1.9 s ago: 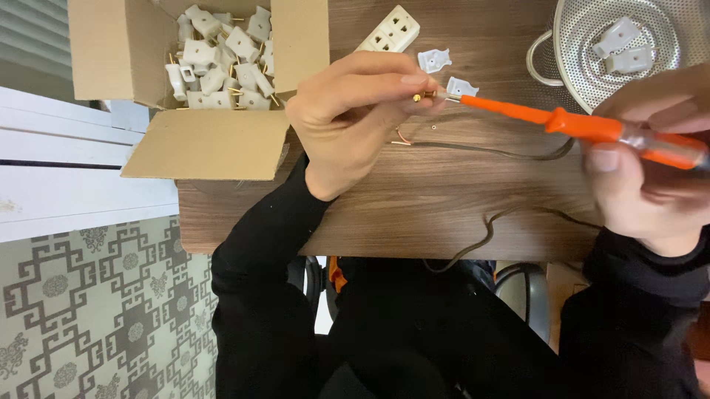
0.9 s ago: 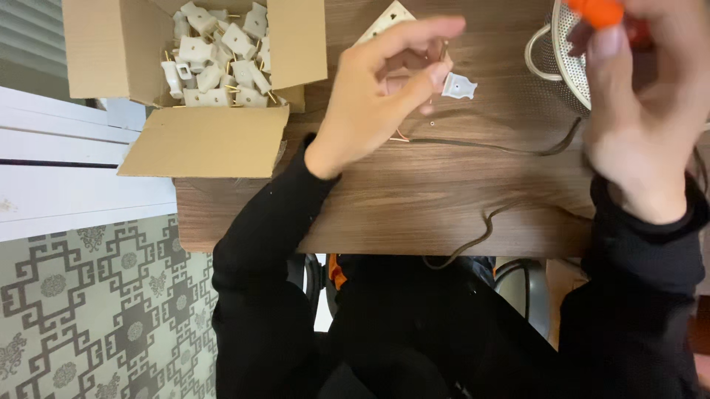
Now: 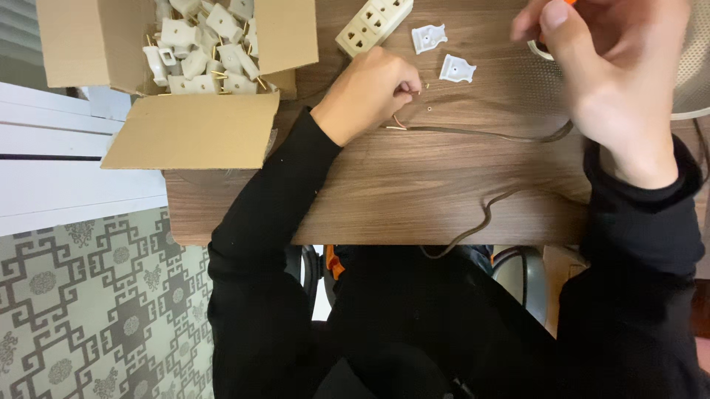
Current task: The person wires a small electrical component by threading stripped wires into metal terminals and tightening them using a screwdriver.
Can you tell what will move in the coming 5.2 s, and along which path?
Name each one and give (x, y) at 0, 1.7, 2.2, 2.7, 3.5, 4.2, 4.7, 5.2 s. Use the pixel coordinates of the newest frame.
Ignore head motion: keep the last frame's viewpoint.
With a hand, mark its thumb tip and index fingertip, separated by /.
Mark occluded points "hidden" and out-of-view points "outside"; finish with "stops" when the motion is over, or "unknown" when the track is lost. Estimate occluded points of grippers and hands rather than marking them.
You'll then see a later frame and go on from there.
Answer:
orange screwdriver: (569, 2) outside outside (598, 98) (616, 153) (600, 176) (593, 175) (627, 142)
brass plug pin: hidden hidden outside outside (487, 53) (493, 60) (493, 60) (479, 67)
brown two-wire cable: (488, 133) (534, 156) (570, 136) (586, 62) (619, 90) (614, 105) (618, 104) (605, 77)
right hand: outside/(554, 16) (493, 21)/(469, 29) outside/(551, 7) (523, 24)/(567, 51) (553, 50)/(561, 63) (547, 72)/(551, 75) (549, 60)/(549, 69) (544, 48)/(551, 56)

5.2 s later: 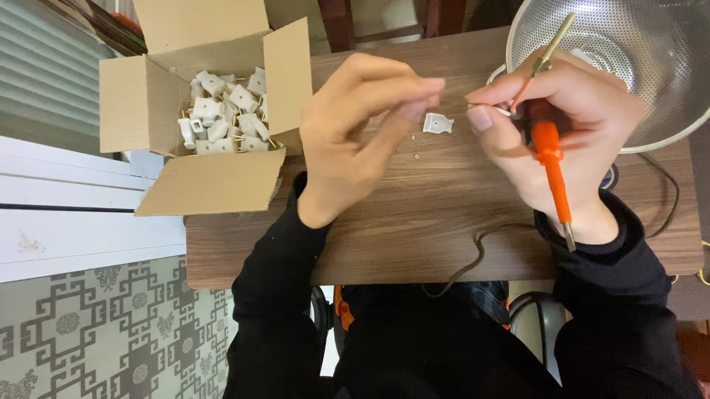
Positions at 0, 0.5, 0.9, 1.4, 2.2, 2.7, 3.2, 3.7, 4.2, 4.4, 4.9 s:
orange screwdriver: (551, 164) (533, 176) (529, 193) (526, 193) (510, 194) (522, 186) (516, 186) (516, 179) (544, 171) (522, 171) (521, 179)
brass plug pin: (417, 113) (402, 119) hidden hidden hidden hidden hidden hidden (412, 94) (432, 104) (428, 109)
brown two-wire cable: (518, 115) (497, 131) (500, 140) (503, 138) (491, 137) (498, 129) (495, 130) (493, 130) (506, 119) (497, 118) (495, 125)
left hand: (421, 99)/(430, 86) (431, 133)/(435, 118) (426, 145)/(421, 139) (431, 145)/(427, 129) (404, 117)/(413, 126) (420, 129)/(424, 116) (421, 125)/(420, 124) (420, 126)/(427, 117) (409, 100)/(412, 84) (417, 106)/(421, 72) (439, 122)/(434, 99)
right hand: (472, 98)/(480, 103) (449, 119)/(456, 122) (446, 136)/(451, 137) (454, 134)/(454, 132) (443, 131)/(444, 128) (449, 117)/(449, 124) (445, 120)/(446, 123) (440, 118)/(453, 131) (462, 100)/(473, 105) (454, 96)/(466, 103) (455, 100)/(464, 111)

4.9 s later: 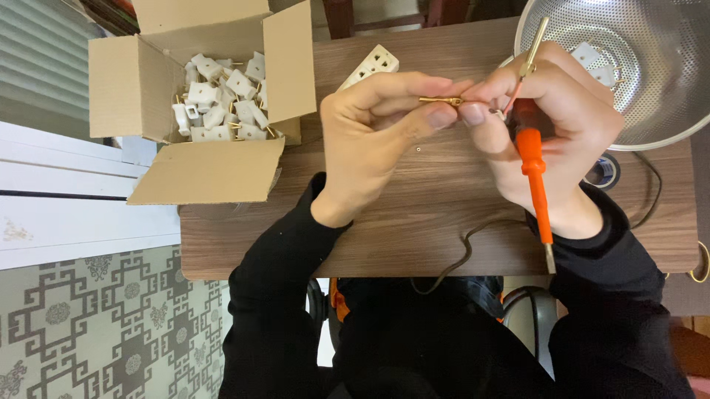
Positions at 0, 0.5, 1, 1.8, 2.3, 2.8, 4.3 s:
orange screwdriver: (534, 175) (524, 181) (533, 166) (552, 159) (542, 160) (539, 158) (544, 148)
brass plug pin: (440, 100) (439, 99) (436, 90) (424, 85) (430, 89) (433, 88) (419, 88)
left hand: (452, 114)/(447, 89) (445, 111)/(450, 80) (446, 105)/(446, 84) (427, 93)/(446, 96) (437, 100)/(451, 95) (443, 98)/(447, 94) (435, 99)/(431, 85)

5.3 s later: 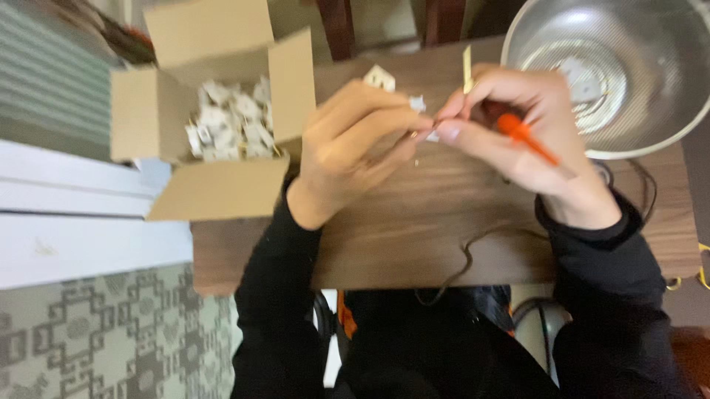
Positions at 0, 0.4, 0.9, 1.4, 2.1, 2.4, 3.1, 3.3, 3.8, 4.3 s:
orange screwdriver: (521, 135) (391, 181) (312, 214) (274, 227) (488, 120) (519, 109) (509, 115) (540, 132) (516, 162) (502, 167)
brass plug pin: hidden hidden hidden hidden (389, 91) (398, 97) (387, 86) (382, 74) (401, 77) (408, 83)
brown two-wire cable: (486, 115) (376, 169) (299, 197) (265, 206) (464, 103) (489, 148) (472, 100) (491, 103) (486, 111) (487, 126)
left hand: (424, 121)/(425, 122) (343, 181)/(338, 178) (278, 224)/(275, 227) (245, 233)/(241, 234) (411, 102)/(415, 96) (419, 99)/(423, 95) (411, 93)/(410, 90) (404, 88)/(388, 69) (396, 83)/(412, 62) (403, 85)/(412, 77)
right hand: (435, 129)/(441, 127) (343, 185)/(354, 180) (277, 224)/(280, 221) (246, 231)/(246, 227) (420, 95)/(425, 104) (435, 94)/(453, 105) (431, 84)/(441, 94) (455, 78)/(472, 93) (446, 88)/(461, 99) (444, 91)/(457, 103)

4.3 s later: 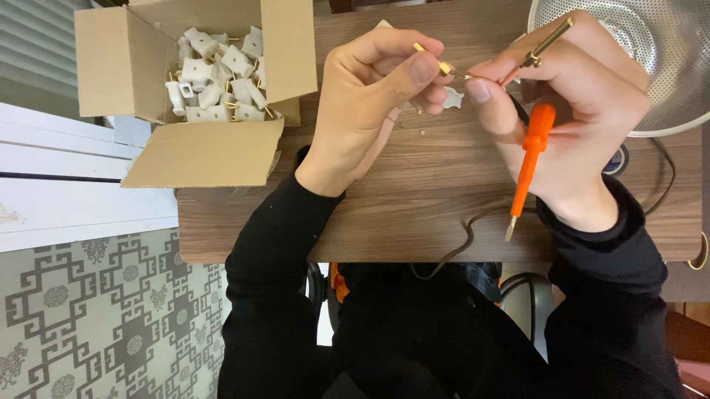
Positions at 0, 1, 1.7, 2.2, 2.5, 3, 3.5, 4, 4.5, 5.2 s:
orange screwdriver: (531, 153) (528, 153) (525, 155) (523, 154) (527, 145) (515, 150) (515, 156) (508, 142) (512, 100) (509, 91)
brass plug pin: (435, 60) (438, 59) (442, 65) (443, 68) (446, 57) (443, 63) (437, 71) (433, 51) (431, 39) (433, 41)
brown two-wire cable: (518, 109) (515, 107) (514, 107) (512, 106) (516, 99) (513, 101) (508, 107) (495, 100) (478, 71) (476, 113)
left hand: (430, 62)/(439, 53) (443, 70)/(443, 53) (452, 80)/(449, 53) (452, 83)/(450, 56) (455, 79)/(451, 41) (452, 80)/(446, 41) (447, 82)/(450, 70) (440, 65)/(452, 54) (432, 58)/(446, 40) (434, 59)/(456, 47)
right hand: (473, 69)/(486, 83) (471, 69)/(490, 86) (471, 70)/(486, 86) (467, 70)/(485, 85) (472, 61)/(486, 76) (471, 63)/(481, 70) (467, 71)/(476, 81) (455, 63)/(468, 76) (434, 57)/(467, 61) (429, 64)/(480, 51)

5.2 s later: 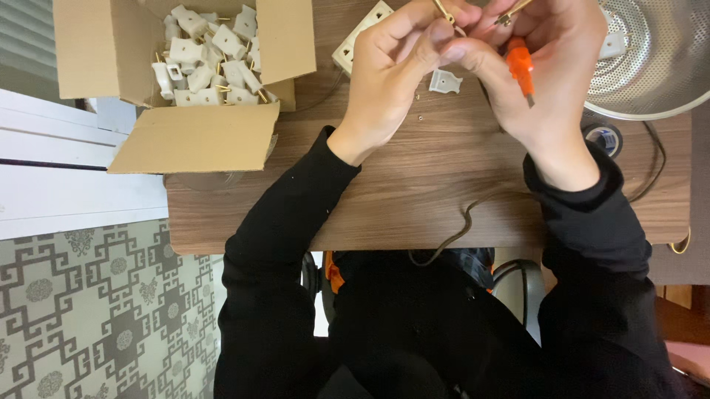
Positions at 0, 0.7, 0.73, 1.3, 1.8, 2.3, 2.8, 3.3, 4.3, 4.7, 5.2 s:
orange screwdriver: (520, 67) (424, 200) (415, 199) (397, 140) (420, 199) (502, 126) (484, 147) (479, 147) (488, 151) (492, 142) (564, 49)
brass plug pin: (445, 12) (384, 35) (384, 36) (383, 36) (386, 46) (419, 79) (432, 91) (433, 89) (435, 89) (433, 87) (421, 76)
brown two-wire cable: (486, 89) (465, 113) (463, 114) (455, 117) (452, 121) (458, 134) (459, 139) (456, 140) (459, 147) (460, 146) (464, 145)
tiny brass screw: (418, 96) (418, 96) (418, 96) hidden hidden (448, 86) (442, 97) (440, 96) (440, 95) (435, 90) (430, 84)
left hand: (446, 30)/(467, 19) (388, 43)/(404, 38) (388, 45)/(403, 41) (389, 47)/(407, 35) (397, 62)/(411, 43) (425, 90)/(435, 82) (434, 100)/(443, 95) (434, 100)/(441, 96) (436, 102)/(445, 102) (435, 99)/(447, 98) (424, 89)/(439, 88)
right hand: (438, 39)/(491, 24) (430, 148)/(414, 152) (417, 154)/(408, 153) (405, 116)/(402, 113) (413, 159)/(404, 157) (449, 77)/(459, 83) (450, 98)/(451, 93) (451, 95)/(448, 92) (454, 94)/(444, 99) (440, 92)/(443, 94) (531, 53)/(551, 53)

